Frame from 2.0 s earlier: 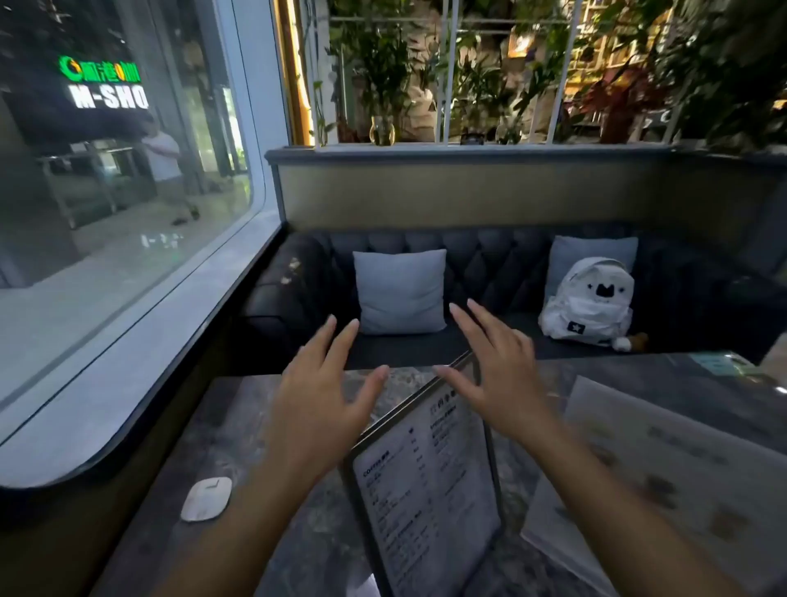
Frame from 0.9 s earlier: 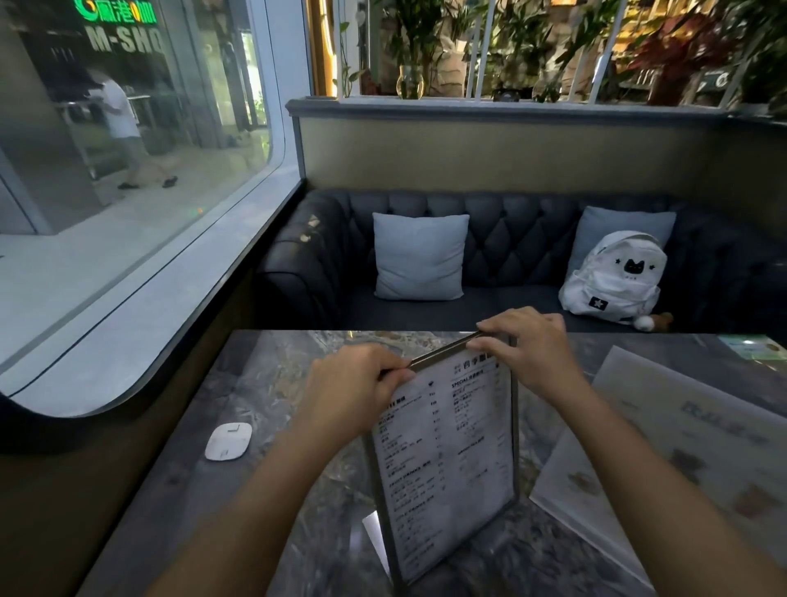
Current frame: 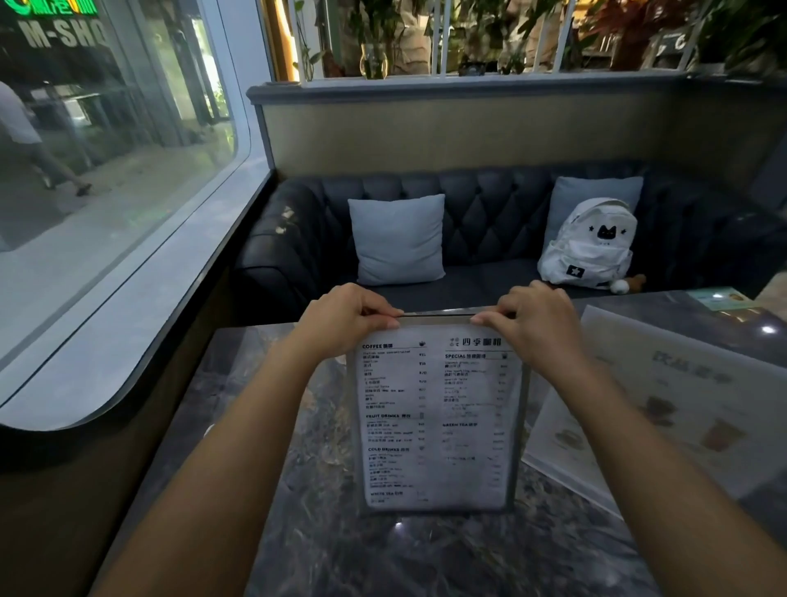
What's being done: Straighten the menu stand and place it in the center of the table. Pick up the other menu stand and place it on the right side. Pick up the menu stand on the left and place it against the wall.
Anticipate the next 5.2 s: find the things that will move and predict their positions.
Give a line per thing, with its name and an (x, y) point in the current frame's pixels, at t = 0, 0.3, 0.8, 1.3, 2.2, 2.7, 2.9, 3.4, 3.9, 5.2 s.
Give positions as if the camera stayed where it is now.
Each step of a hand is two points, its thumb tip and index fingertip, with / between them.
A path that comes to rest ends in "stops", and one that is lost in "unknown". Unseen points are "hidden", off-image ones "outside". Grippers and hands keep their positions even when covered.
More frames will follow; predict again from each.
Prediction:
left hand: (399, 322)/(405, 317) (403, 319)/(409, 313) (433, 310)/(426, 294) (609, 317)/(604, 292) (598, 315)/(615, 309) (611, 341)/(631, 330) (623, 346)/(638, 334) (638, 353)/(629, 322) (497, 326)/(483, 297) (361, 400)/(360, 373)
right hand: (470, 307)/(494, 323) (473, 309)/(497, 327) (490, 308)/(508, 291) (691, 330)/(703, 303) (772, 351)/(759, 354) (750, 333)/(744, 323) (751, 335)/(746, 324) (743, 340)/(745, 315) (600, 323)/(604, 289) (497, 403)/(514, 383)

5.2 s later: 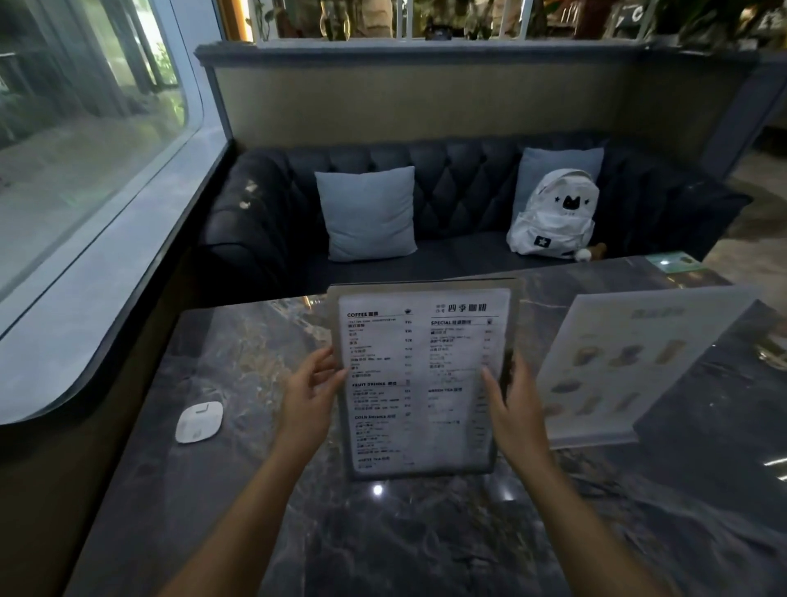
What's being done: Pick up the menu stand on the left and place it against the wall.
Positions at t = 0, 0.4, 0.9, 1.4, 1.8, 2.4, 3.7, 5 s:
metal-framed coffee text menu stand: (422, 382) (422, 380) (424, 380) (426, 378) (399, 384) (217, 465) outside outside
left hand: (346, 371)/(344, 344) (339, 380)/(346, 368) (337, 386)/(346, 367) (336, 382)/(343, 366) (306, 395)/(311, 372) outside/(40, 562) outside outside
right hand: (481, 365)/(496, 346) (501, 371)/(500, 357) (497, 372)/(497, 362) (496, 385)/(494, 369) (469, 389)/(467, 371) (290, 420)/(274, 406) (118, 541)/(97, 501) outside/(153, 526)

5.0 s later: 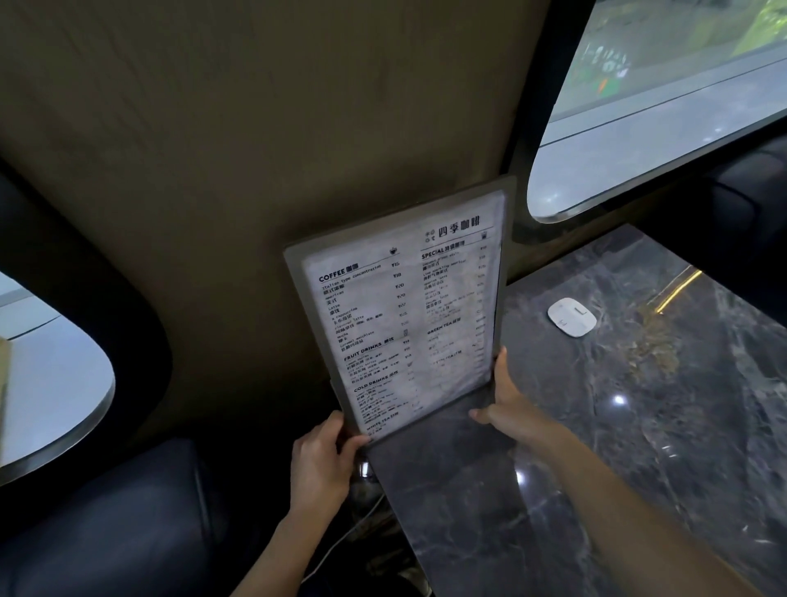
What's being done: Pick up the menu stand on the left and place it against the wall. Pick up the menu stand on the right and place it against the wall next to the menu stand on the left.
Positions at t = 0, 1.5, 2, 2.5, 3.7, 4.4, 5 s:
metal-framed coffee text menu stand: (412, 320) (377, 303) stops
clear acrylic drink picture menu stand: hidden hidden hidden hidden outside (690, 273) (662, 238)
left hand: (367, 433)/(354, 422) (572, 465)/(555, 453) outside outside outside (542, 306)/(567, 310) (588, 214)/(579, 208)
right hand: (467, 412)/(504, 346) (651, 501)/(696, 439) outside outside outside (680, 301)/(712, 299) (656, 283)/(672, 281)

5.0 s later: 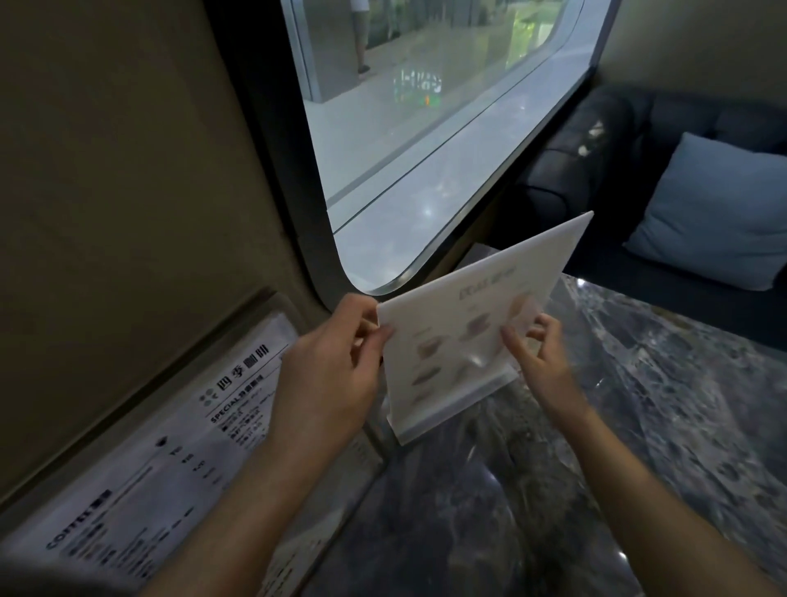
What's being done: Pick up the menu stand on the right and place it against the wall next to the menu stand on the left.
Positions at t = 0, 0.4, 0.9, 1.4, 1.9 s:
clear acrylic drink picture menu stand: (473, 335) (434, 319) (390, 305) stops
left hand: (399, 325)/(387, 322) (358, 317)/(347, 321) (336, 311)/(326, 312) (336, 313)/(334, 280) (339, 307)/(329, 277)
right hand: (506, 328)/(521, 313) (472, 296)/(479, 293) (429, 278)/(433, 279) (426, 283)/(429, 281) (427, 286)/(443, 270)

